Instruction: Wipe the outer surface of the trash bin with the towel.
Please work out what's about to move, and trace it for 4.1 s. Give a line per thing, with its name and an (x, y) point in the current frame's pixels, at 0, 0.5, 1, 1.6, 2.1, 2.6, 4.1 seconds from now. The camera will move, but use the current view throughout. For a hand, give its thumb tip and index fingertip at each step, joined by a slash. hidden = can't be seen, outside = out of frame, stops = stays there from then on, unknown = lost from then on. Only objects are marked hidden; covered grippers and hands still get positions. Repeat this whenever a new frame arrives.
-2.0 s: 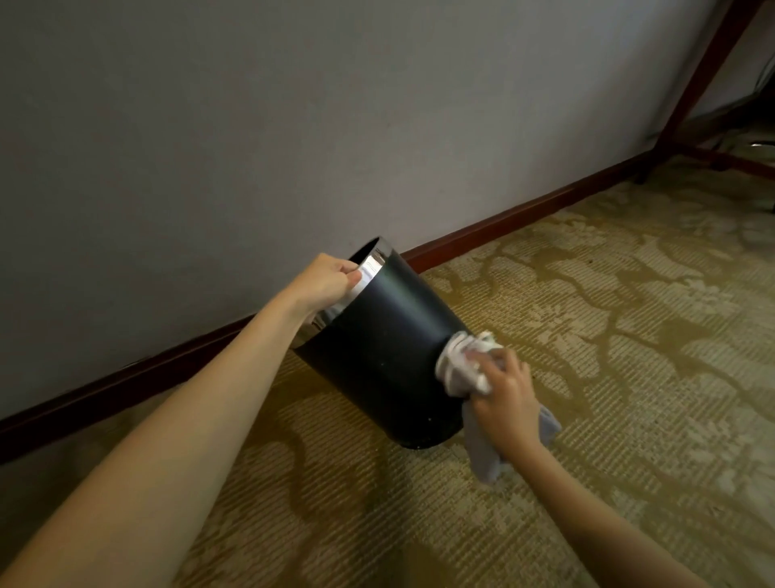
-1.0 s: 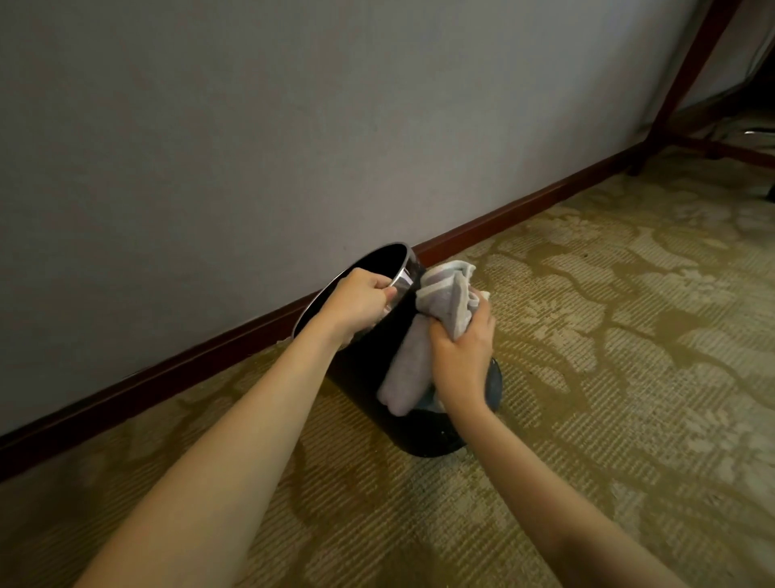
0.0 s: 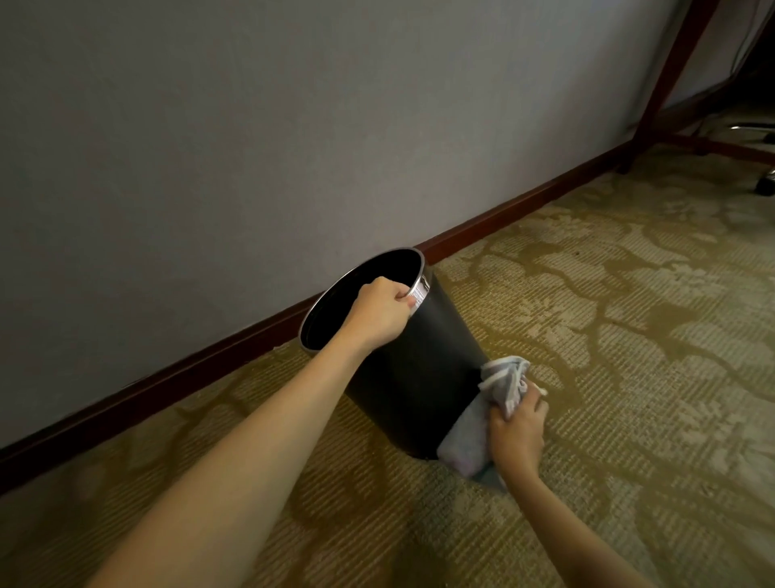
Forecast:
black trash bin with chrome rim: (398, 356) (377, 362) (356, 382) (316, 399) (329, 413) (321, 437) (302, 472)
folded gray and teal towel: (487, 421) (425, 345) (379, 323) (413, 381) (419, 406) (401, 400) (426, 433)
left hand: (408, 295)/(408, 314) (344, 309)/(348, 330) (276, 356)/(299, 358) (228, 322)/(248, 326) (279, 311)/(275, 336) (257, 346)/(256, 371) (230, 362)/(221, 391)
right hand: (498, 396)/(521, 379) (438, 323)/(451, 295) (375, 289)/(380, 277) (411, 346)/(419, 337) (418, 369)/(427, 352) (403, 361)/(411, 352) (409, 393)/(420, 392)

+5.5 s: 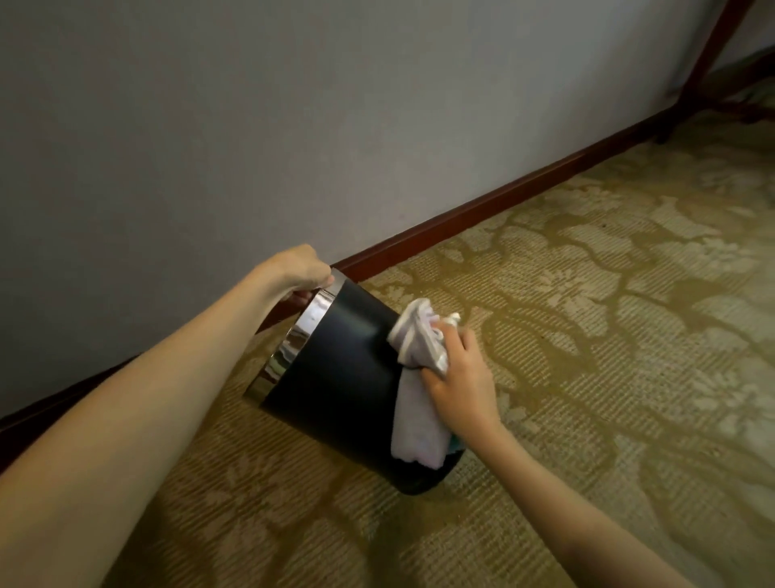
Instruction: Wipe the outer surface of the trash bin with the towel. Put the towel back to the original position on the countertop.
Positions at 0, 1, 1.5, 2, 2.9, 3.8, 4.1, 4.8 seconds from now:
black trash bin with chrome rim: (357, 381) (368, 380) (355, 332) (348, 354) (330, 360) (328, 352) (351, 345) (393, 369)
folded gray and teal towel: (421, 386) (458, 373) (425, 361) (366, 283) (421, 340) (346, 342) (434, 374) (536, 343)
left hand: (323, 280)/(318, 286) (372, 259)/(360, 262) (353, 263)/(352, 271) (319, 296)/(330, 302) (236, 330)/(260, 325) (238, 315)/(255, 307) (297, 297)/(312, 300) (431, 385)/(426, 392)
right hand: (422, 363)/(428, 325) (474, 341)/(481, 331) (442, 334)/(452, 319) (376, 247)/(382, 233) (408, 307)/(419, 314) (357, 312)/(364, 289) (444, 344)/(448, 335) (539, 323)/(553, 298)

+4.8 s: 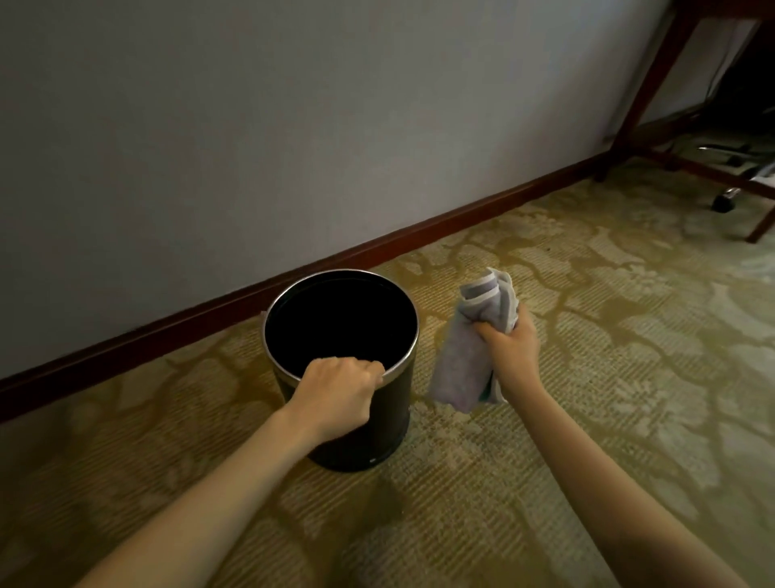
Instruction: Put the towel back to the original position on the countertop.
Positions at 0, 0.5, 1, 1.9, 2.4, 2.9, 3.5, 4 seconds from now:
folded gray and teal towel: (473, 341) (465, 268) hidden hidden hidden hidden hidden hidden
left hand: (377, 376)/(373, 383) (369, 287)/(379, 285) unknown
right hand: (477, 323)/(489, 300) (464, 238)/(485, 219) unknown

